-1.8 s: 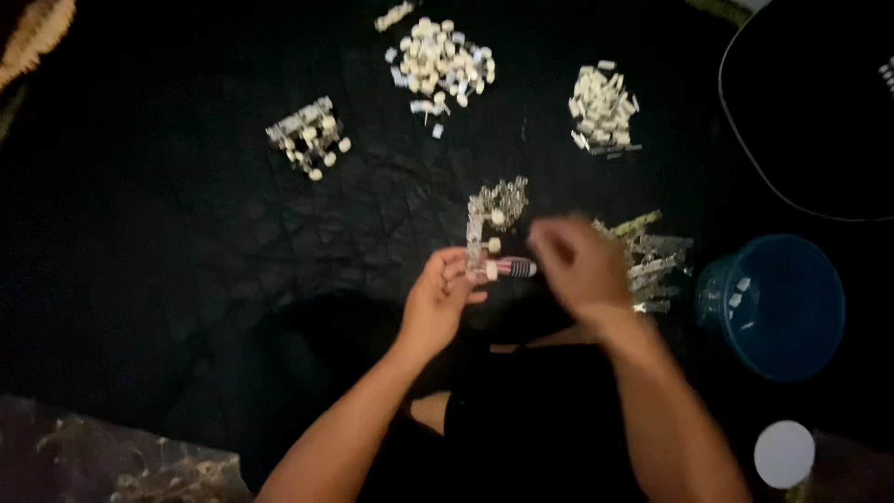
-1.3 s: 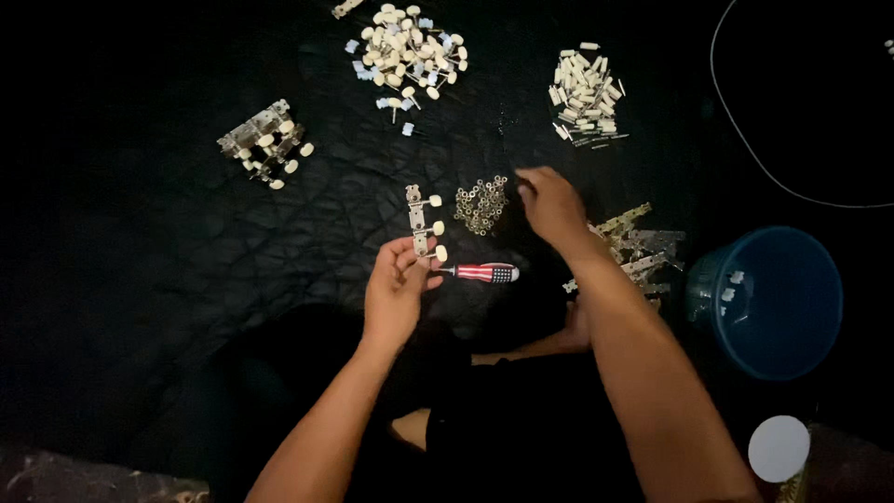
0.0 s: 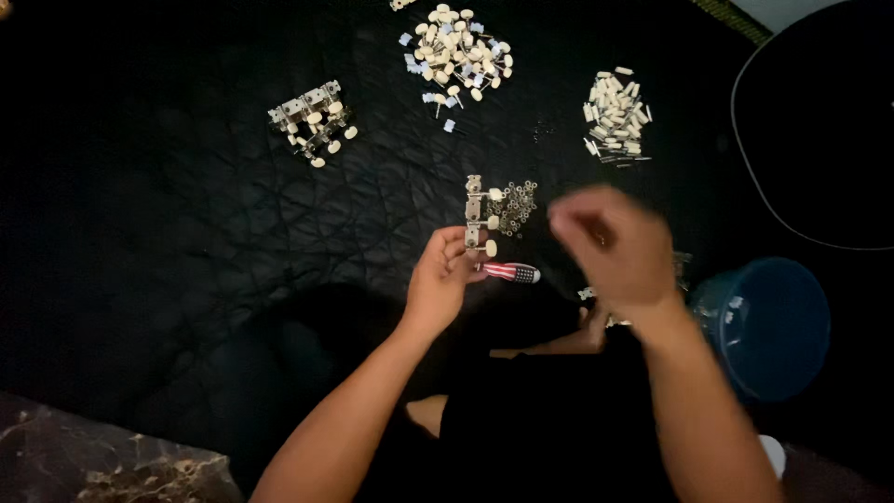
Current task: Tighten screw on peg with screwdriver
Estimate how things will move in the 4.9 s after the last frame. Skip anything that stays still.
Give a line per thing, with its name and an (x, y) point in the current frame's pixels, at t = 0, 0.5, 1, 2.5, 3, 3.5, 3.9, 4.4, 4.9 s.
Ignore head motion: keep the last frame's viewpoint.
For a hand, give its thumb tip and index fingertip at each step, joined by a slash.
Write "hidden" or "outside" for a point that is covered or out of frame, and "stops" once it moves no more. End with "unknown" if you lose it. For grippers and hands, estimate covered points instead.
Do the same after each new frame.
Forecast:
metal tuner plate with three cream knobs: (474, 217) (499, 239) (498, 239) (502, 239) (494, 234) (448, 216) (453, 215) (461, 221) (442, 213)
left hand: (470, 252)/(468, 232) (488, 274)/(489, 252) (488, 276)/(490, 254) (491, 279)/(494, 255) (487, 275)/(489, 255) (454, 253)/(450, 235) (456, 250)/(451, 232) (460, 257)/(458, 238) (446, 249)/(443, 233)
right hand: (549, 219)/(550, 214) (504, 275)/(500, 270) (499, 272)/(501, 266) (499, 274)/(501, 270) (539, 254)/(536, 248) (540, 247)/(535, 243) (524, 231)/(527, 221) (467, 256)/(475, 258) (521, 228)/(521, 224)

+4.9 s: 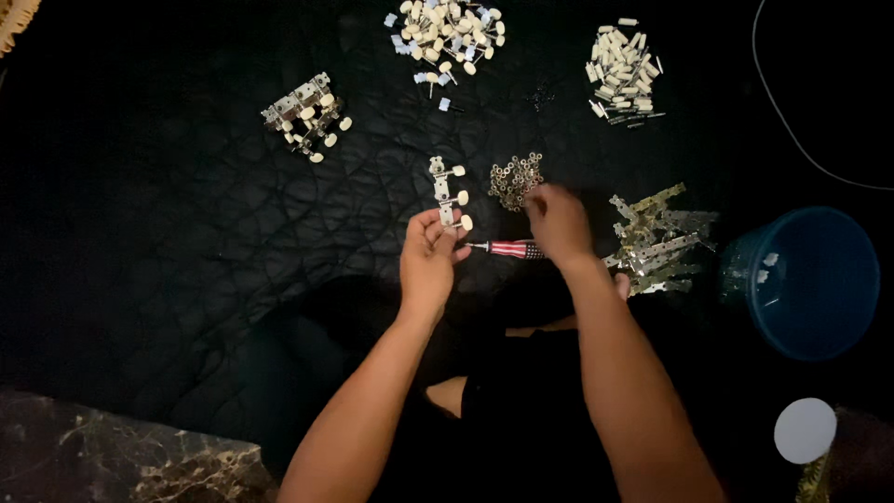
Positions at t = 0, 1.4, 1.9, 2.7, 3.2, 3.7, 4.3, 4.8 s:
metal tuner plate with three cream knobs: (443, 196) (417, 174) (412, 171) (424, 172) (472, 176) (517, 200) stops
loose cream tuning peg: hidden (481, 108) (484, 104) (460, 92) stops
white string roller post: hidden hidden hidden (596, 116) (545, 159) hidden hidden hidden
left hand: (450, 232)/(446, 216) (426, 208)/(422, 194) (424, 206)/(417, 191) (427, 207)/(423, 192) (461, 209)/(461, 194) (497, 235)/(504, 216) (493, 233)/(500, 219) (491, 228)/(498, 212)
right hand: (528, 203)/(528, 198) (488, 119)/(486, 109) (483, 140)/(477, 120) (593, 127)/(597, 118) (552, 166)/(554, 160) (525, 232)/(524, 222) (525, 221)/(521, 214) (520, 232)/(524, 220)

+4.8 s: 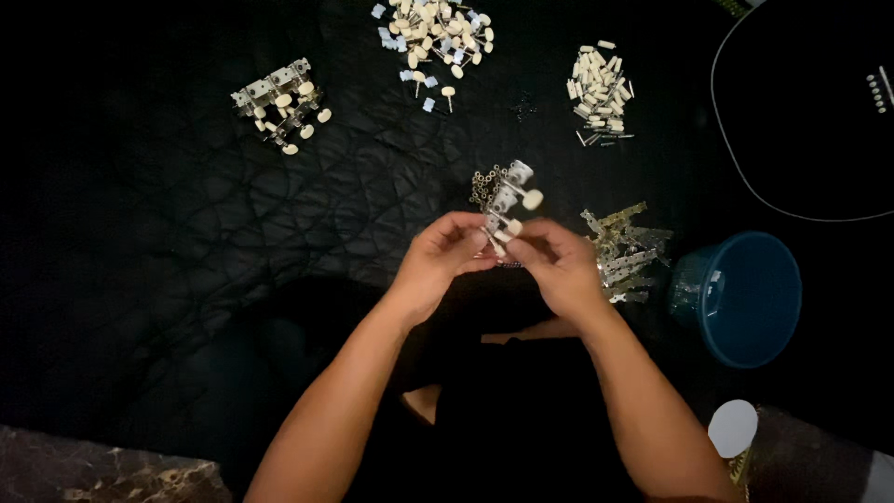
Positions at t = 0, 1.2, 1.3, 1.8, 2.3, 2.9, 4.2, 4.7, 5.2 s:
metal tuner plate with three cream knobs: (503, 207) (476, 193) (465, 189) (494, 190) (499, 196) (500, 203) (513, 211) (516, 216) (493, 208)
left hand: (480, 238)/(487, 222) (480, 237)/(474, 214) (475, 233)/(471, 211) (487, 243)/(482, 211) (480, 242)/(481, 209) (476, 250)/(482, 222) (491, 254)/(488, 243) stops
right hand: (508, 243)/(511, 231) (488, 241)/(500, 234) (503, 237)/(506, 233) (504, 243)/(505, 229) (503, 239)/(500, 227) (498, 247)/(486, 238) (509, 249)/(506, 242) stops

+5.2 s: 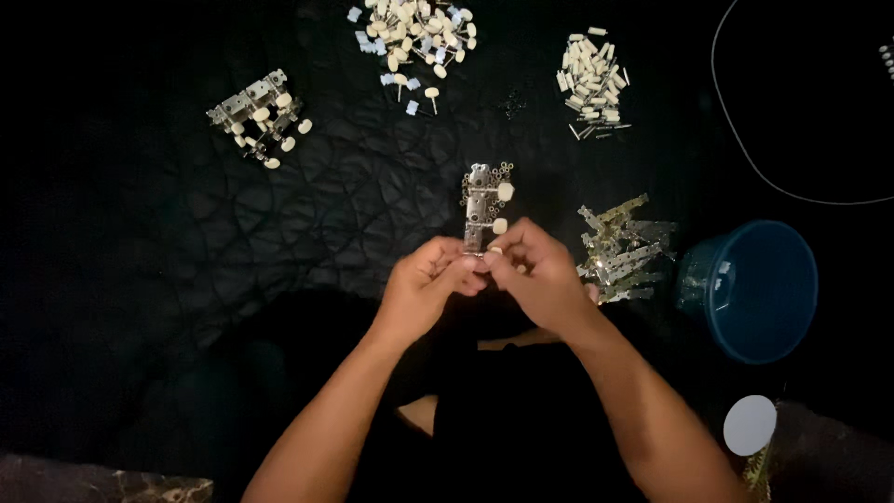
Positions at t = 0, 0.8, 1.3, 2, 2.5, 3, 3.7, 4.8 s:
metal tuner plate with three cream knobs: (476, 214) (468, 207) (480, 222) (476, 226) (465, 233) (414, 199) (419, 211) (420, 211)
left hand: (474, 263)/(475, 252) (454, 240)/(463, 229) (463, 251)/(473, 233) (463, 255)/(475, 238) (460, 258)/(470, 245) (413, 231)/(416, 221) (411, 236)/(414, 227) (412, 238)/(414, 224)
right hand: (488, 256)/(492, 253) (522, 238)/(526, 222) (503, 236)/(507, 225) (494, 240)/(496, 231) (484, 242)/(486, 230) (532, 211)/(530, 204) (503, 229)/(503, 219) (449, 219)/(445, 213)

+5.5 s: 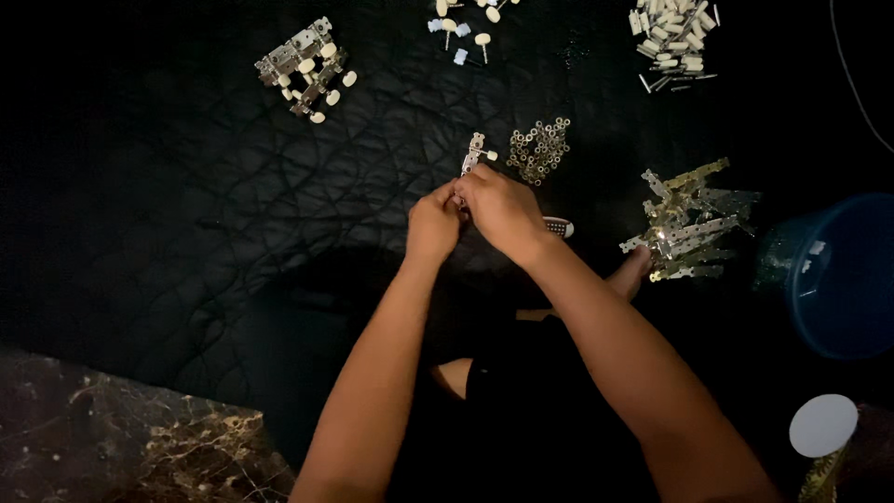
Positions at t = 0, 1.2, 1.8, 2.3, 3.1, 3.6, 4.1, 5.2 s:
metal tuner plate with three cream knobs: (471, 163) (470, 167) (470, 168) (472, 166) (472, 165) (472, 165) (474, 162) (464, 192)
right hand: (461, 192)/(472, 201) (526, 152)/(529, 141) (559, 188)/(559, 189) (463, 193)/(466, 189) (462, 194)/(462, 195) (464, 197)/(463, 198) (461, 191)/(462, 190) (468, 177)/(472, 188)

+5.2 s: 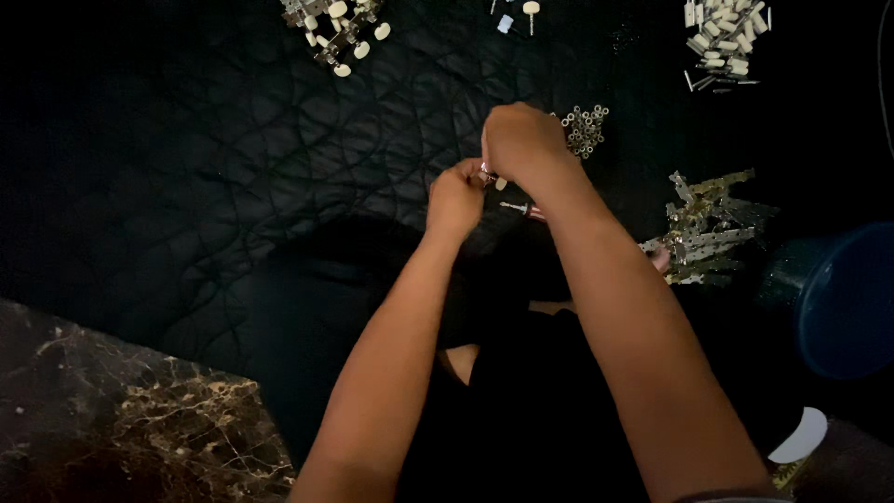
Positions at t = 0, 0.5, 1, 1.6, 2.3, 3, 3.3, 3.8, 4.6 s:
metal tuner plate with three cream knobs: (487, 170) (486, 168) (486, 175) (490, 160) (491, 154) (490, 170) (491, 168) (504, 147) (501, 145)
right hand: (499, 155)/(501, 168) (487, 162)/(493, 170) (487, 155)/(496, 157) (496, 157)/(494, 154) (492, 146)/(492, 137) (465, 115)/(468, 122) (492, 113)/(501, 122) (496, 165)/(495, 163) (484, 177)/(480, 174)

